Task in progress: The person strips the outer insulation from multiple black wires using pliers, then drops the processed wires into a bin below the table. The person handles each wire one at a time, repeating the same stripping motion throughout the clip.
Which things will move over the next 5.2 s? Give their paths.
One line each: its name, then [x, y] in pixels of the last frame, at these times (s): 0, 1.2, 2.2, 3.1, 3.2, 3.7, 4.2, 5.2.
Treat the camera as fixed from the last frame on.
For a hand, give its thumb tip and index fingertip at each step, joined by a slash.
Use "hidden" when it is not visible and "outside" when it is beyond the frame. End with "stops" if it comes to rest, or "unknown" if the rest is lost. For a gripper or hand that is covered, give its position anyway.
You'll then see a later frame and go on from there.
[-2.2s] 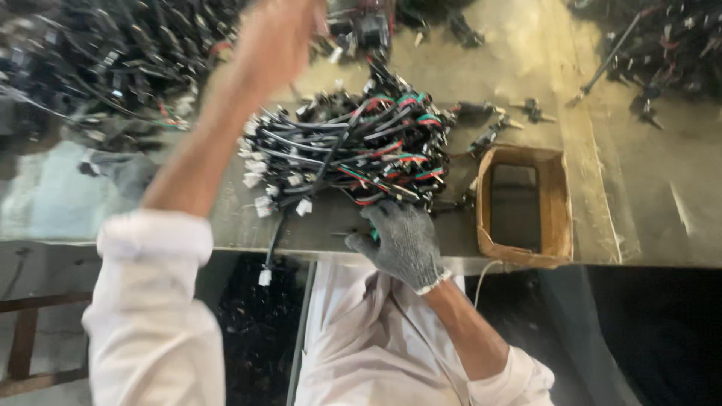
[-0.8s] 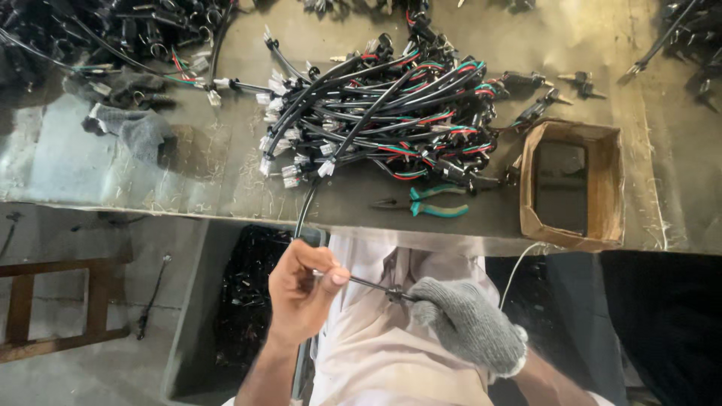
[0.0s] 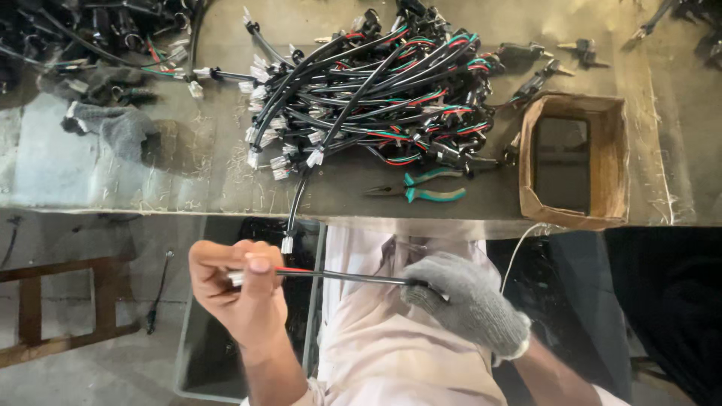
teal-handled needle-nose pliers: [417, 188] [417, 188] [417, 188] [447, 274] [442, 281] [427, 284] [412, 287] [420, 281]
black sleeved wire with switch: [344, 276] [491, 245] [471, 225] [454, 230] [450, 231] [453, 237] [429, 223] [430, 219]
left hand: [296, 247]/[279, 244] [405, 292]/[400, 270] [407, 293]/[410, 269] [398, 298]/[391, 270] [401, 295]/[391, 269] [395, 299]/[391, 276] [387, 283]/[379, 259] [401, 275]/[382, 252]
right hand: [407, 288]/[408, 274] [423, 274]/[420, 262] [417, 284]/[421, 275] [414, 268]/[418, 265] [416, 282]/[429, 277] [419, 285]/[416, 267] [404, 301]/[416, 285] [408, 294]/[412, 269]

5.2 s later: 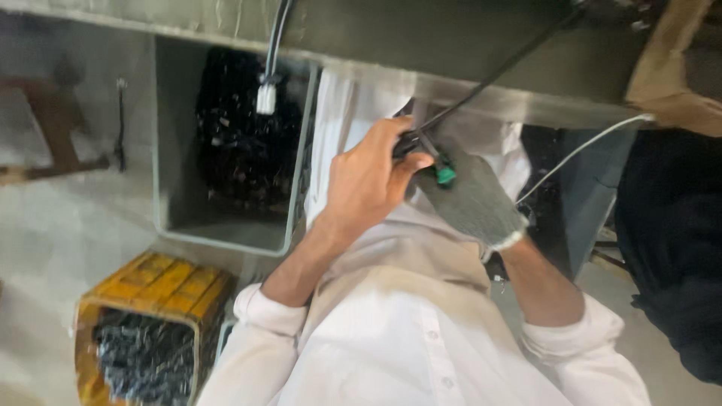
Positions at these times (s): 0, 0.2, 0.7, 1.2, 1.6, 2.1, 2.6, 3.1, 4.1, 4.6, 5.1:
teal-handled needle-nose pliers: [438, 161] [428, 160] [440, 46] [477, 32] [474, 38] [474, 38] [474, 38] [474, 38] [474, 38] [474, 38] [487, 155]
black sleeved wire with switch: [491, 79] [475, 57] hidden hidden hidden hidden hidden hidden hidden hidden hidden
black sleeved wire with switch: hidden hidden hidden hidden [433, 111] [422, 158] [520, 120] [558, 137] [510, 121] [492, 42] [495, 101]
left hand: [426, 157]/[405, 121] [372, 161]/[354, 139] [226, 34]/[185, 1] unknown
right hand: [423, 178]/[434, 147] [412, 171]/[422, 141] [424, 73]/[453, 10] [485, 59]/outside [480, 136]/[488, 110] [436, 184]/[442, 147] [451, 167]/[453, 147] [432, 170]/[445, 155] [433, 180]/[450, 160] [443, 113]/[461, 84] [449, 148]/[446, 143]

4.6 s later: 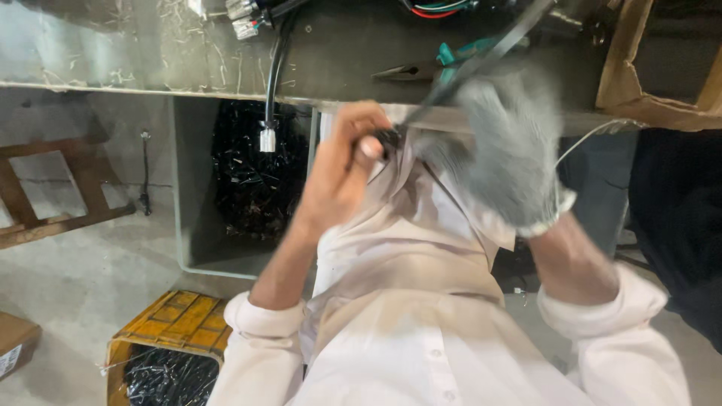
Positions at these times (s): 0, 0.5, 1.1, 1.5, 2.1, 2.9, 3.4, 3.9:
teal-handled needle-nose pliers: [449, 65] [483, 170] [434, 188] [430, 199] [417, 181] [425, 179] [428, 59] [442, 59]
black sleeved wire with switch: [468, 70] [481, 120] [481, 130] [454, 123] [444, 119] [455, 104] hidden hidden
left hand: [386, 153]/[383, 131] [403, 212]/[405, 180] [407, 213]/[398, 186] [405, 196]/[388, 169] [403, 174]/[386, 149] [404, 180]/[385, 156] [264, 163]/[216, 147] unknown
right hand: [432, 137]/[444, 110] [445, 168]/[442, 164] [425, 185]/[419, 164] [417, 214]/[430, 187] [403, 200]/[420, 177] [407, 197]/[415, 168] [421, 94]/[435, 56] [516, 90]/[558, 60]

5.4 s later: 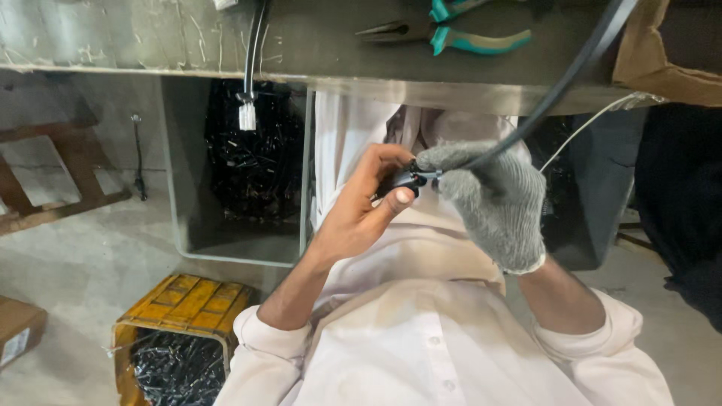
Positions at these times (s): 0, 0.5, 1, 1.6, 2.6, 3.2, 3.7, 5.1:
teal-handled needle-nose pliers: [444, 28] [444, 28] [444, 28] [477, 165] [436, 172] [423, 177] [410, 161] [454, 34]
black sleeved wire with switch: [536, 116] [562, 150] [511, 111] [495, 100] [467, 105] [453, 102] [444, 96] hidden
left hand: [416, 195]/[412, 163] [427, 205]/[436, 174] [427, 180]/[429, 157] [404, 198]/[392, 157] [406, 188]/[390, 158] [400, 174]/[387, 141] [399, 161]/[374, 128] unknown
right hand: [438, 175]/[441, 155] [426, 205]/[446, 180] [432, 171]/[448, 158] [441, 162]/[454, 132] [422, 187]/[429, 160] [407, 196]/[430, 171] [403, 180]/[412, 159] [539, 93]/[576, 50]

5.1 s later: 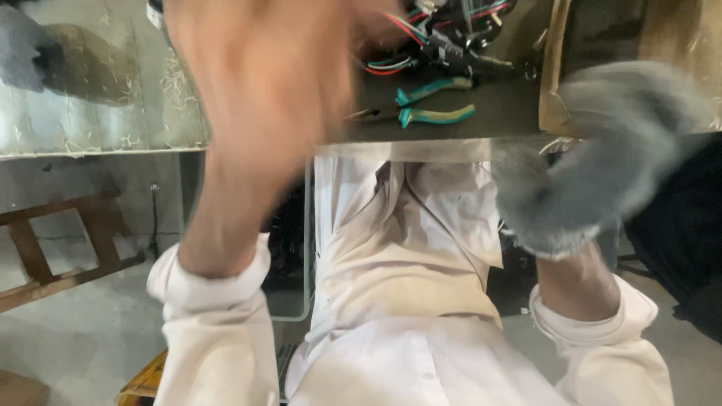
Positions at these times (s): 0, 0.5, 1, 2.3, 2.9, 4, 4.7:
teal-handled needle-nose pliers: [413, 107] [413, 107] [413, 107] [413, 107] [405, 112] [423, 213] [414, 225]
black sleeved wire with switch: hidden [384, 206] [341, 196] [476, 168] [419, 136] [449, 166] [428, 151]
right hand: [472, 149]/[487, 119] [407, 215]/[407, 195] [414, 203]/[413, 187] [419, 223]/[433, 204] [408, 150]/[419, 115] [420, 216]/[413, 195] [400, 242]/[409, 223]

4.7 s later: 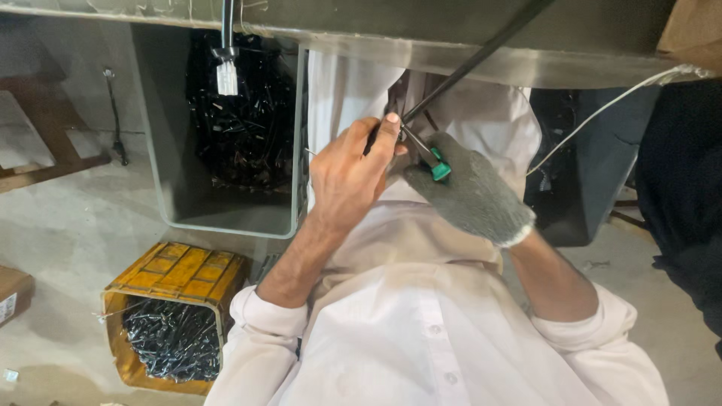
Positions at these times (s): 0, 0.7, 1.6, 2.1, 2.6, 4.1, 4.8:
teal-handled needle-nose pliers: [431, 159] [436, 135] outside outside stops
black sleeved wire with switch: [474, 61] [493, 62] hidden hidden hidden hidden hidden
black sleeved wire with switch: hidden hidden hidden hidden [414, 130] [556, 100] [526, 62]
right hand: [410, 176]/[422, 154] [417, 144]/[417, 111] [454, 43]/outside [525, 62]/outside [467, 136]/[474, 108] [418, 165]/[435, 142] [426, 141]/[437, 118]

